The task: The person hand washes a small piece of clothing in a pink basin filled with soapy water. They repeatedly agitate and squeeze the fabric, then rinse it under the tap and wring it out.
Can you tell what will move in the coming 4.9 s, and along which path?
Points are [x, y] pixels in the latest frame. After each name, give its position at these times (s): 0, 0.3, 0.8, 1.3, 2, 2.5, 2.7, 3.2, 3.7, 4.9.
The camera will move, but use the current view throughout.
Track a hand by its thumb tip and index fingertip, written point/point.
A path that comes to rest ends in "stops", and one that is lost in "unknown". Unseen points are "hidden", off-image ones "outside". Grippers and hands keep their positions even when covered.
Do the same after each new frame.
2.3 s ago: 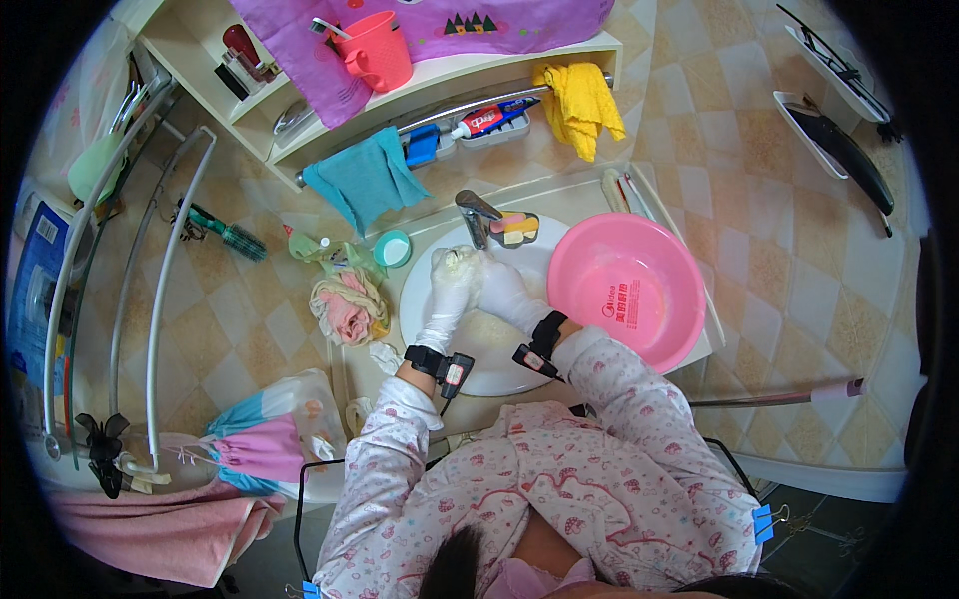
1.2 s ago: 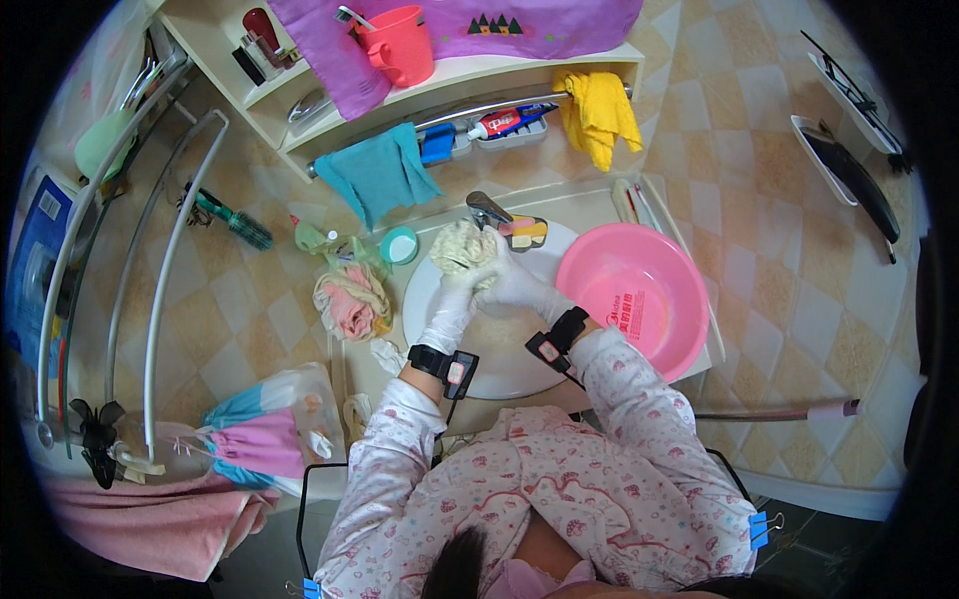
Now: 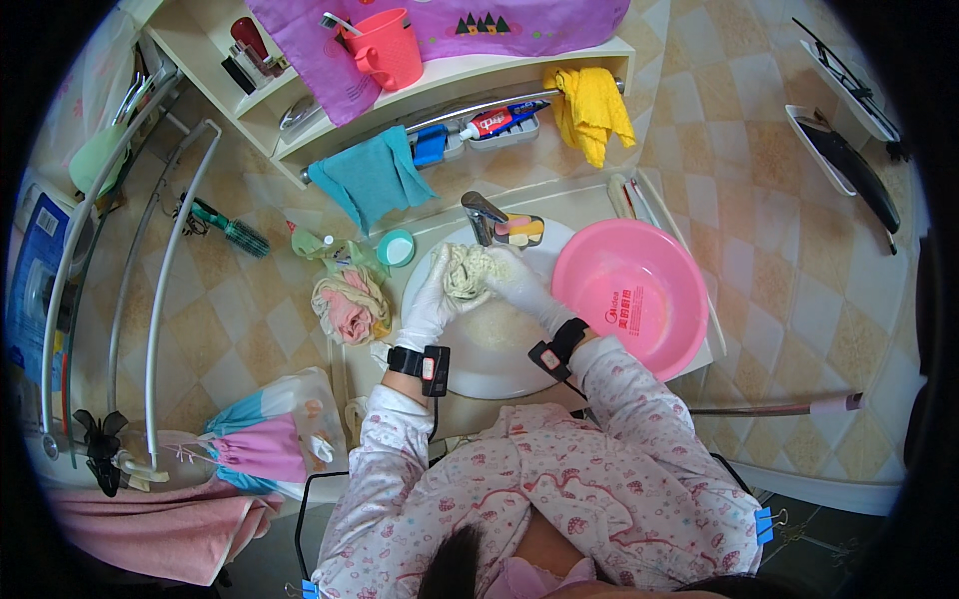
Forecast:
pale yellow patterned underwear: [468, 274] [465, 279] [469, 274] [471, 272] [466, 270] [468, 271] [476, 276] [471, 276] [473, 267] [489, 214]
left hand: [446, 251]/[464, 248] [463, 265]/[465, 259] [485, 276]/[468, 256] [452, 268]/[471, 257] [477, 270]/[470, 262] [463, 257]/[455, 245] [452, 253]/[465, 251] [484, 267]/[471, 263] [440, 249]/[453, 250] [347, 246]/[371, 231]
right hand: [484, 274]/[484, 254] [476, 265]/[478, 264] [483, 249]/[473, 255] [474, 279]/[478, 246] [473, 261]/[470, 261] [480, 252]/[476, 249] [473, 259]/[472, 254] [470, 287]/[471, 281] [477, 266]/[478, 240] [619, 135]/[606, 135]

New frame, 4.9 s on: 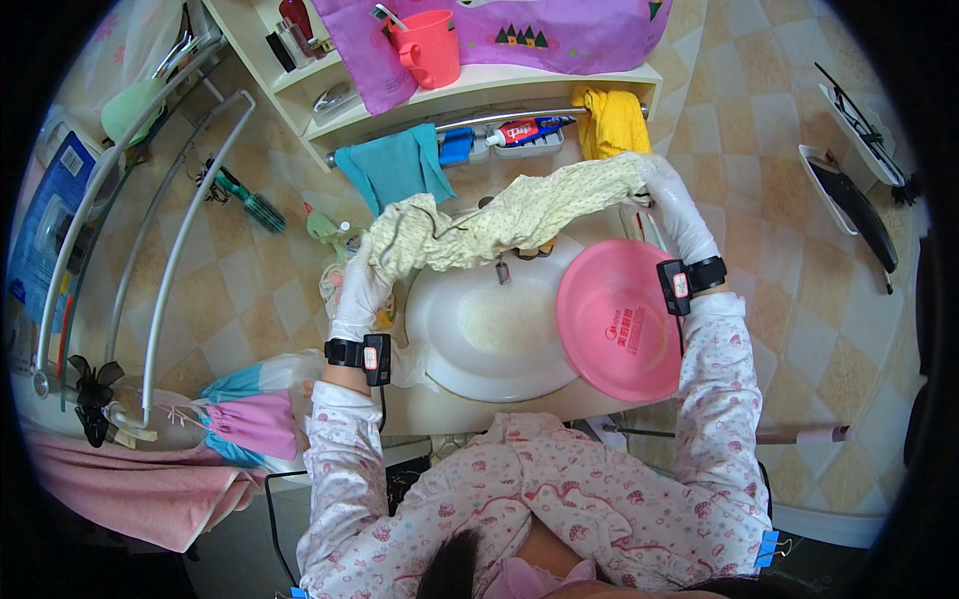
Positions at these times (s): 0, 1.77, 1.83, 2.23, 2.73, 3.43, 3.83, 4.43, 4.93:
pale yellow patterned underwear: [506, 219] [623, 250] [620, 249] [619, 254] [604, 275] [626, 286] [599, 285] [605, 296] [604, 297]
left hand: [364, 233]/[389, 221] [547, 202]/[565, 195] [532, 197]/[550, 191] [505, 210]/[510, 199] [538, 230]/[556, 227] [541, 238]/[565, 239] [545, 230]/[581, 230] [544, 253]/[554, 236] [591, 290]/[595, 274]
right hand: [639, 158]/[627, 157] [692, 221]/[677, 198] [702, 218]/[687, 199] [741, 206]/[725, 197] [680, 279]/[697, 207] [703, 227]/[689, 228] [654, 313]/[649, 245] [667, 236]/[645, 237] [643, 246]/[621, 240]

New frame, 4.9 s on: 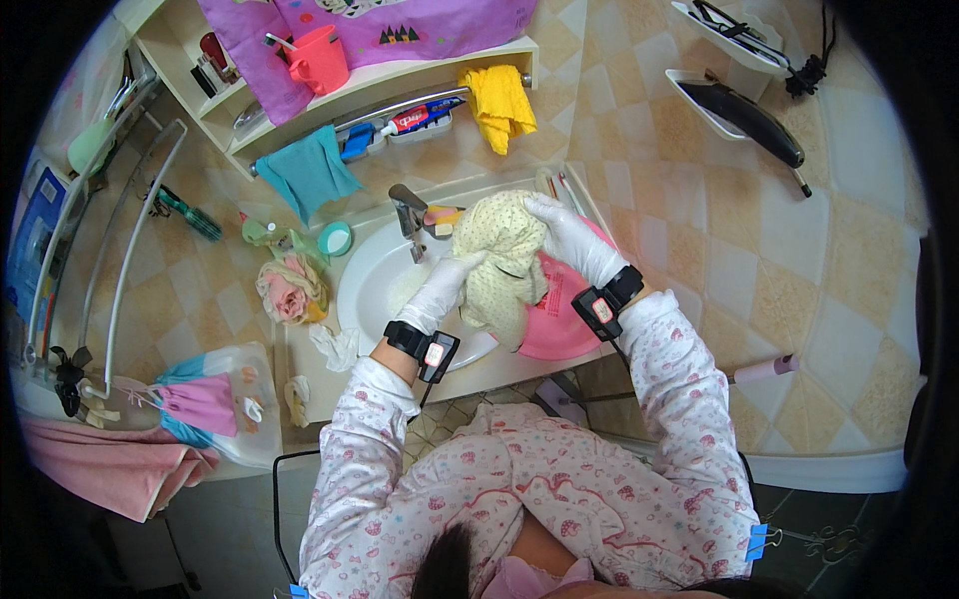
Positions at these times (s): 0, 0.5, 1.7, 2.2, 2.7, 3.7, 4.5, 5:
pale yellow patterned underwear: [499, 258] [434, 261] [380, 315] [361, 307] [367, 306] [362, 305] [368, 301] [373, 301]
pink plastic basin: [557, 289] [550, 282] [473, 300] [438, 284] [455, 304] [451, 302] [455, 302] [464, 315]
left hand: [485, 252]/[493, 238] [400, 262]/[418, 247] [393, 309]/[398, 305] [389, 329]/[372, 317] [392, 332]/[371, 317] [387, 329]/[365, 316] [392, 323]/[371, 307] [378, 308]/[378, 301]
right hand: [527, 202]/[507, 201] [599, 293]/[613, 276] [539, 268]/[538, 265] [455, 217]/[463, 207] [411, 190]/[407, 197] [438, 221]/[421, 197] [493, 254]/[504, 241] [537, 318]/[536, 321]

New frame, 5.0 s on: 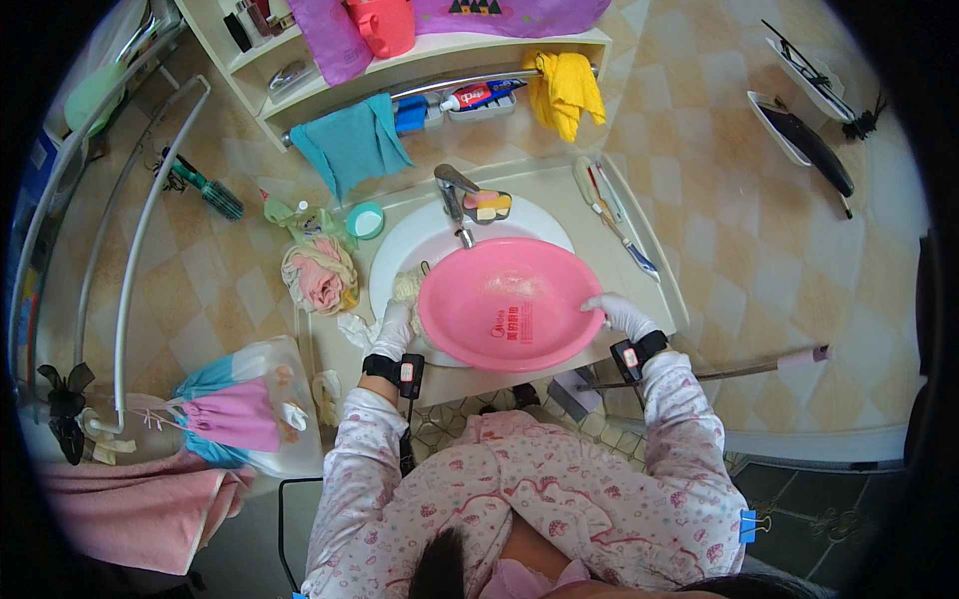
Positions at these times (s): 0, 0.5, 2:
pale yellow patterned underwear: [408, 288] [431, 297] [438, 292]
pink plastic basin: [511, 302] [538, 266] [543, 229]
right hand: [586, 307]/[583, 310] [603, 302]/[602, 301] [573, 193]/[579, 182]

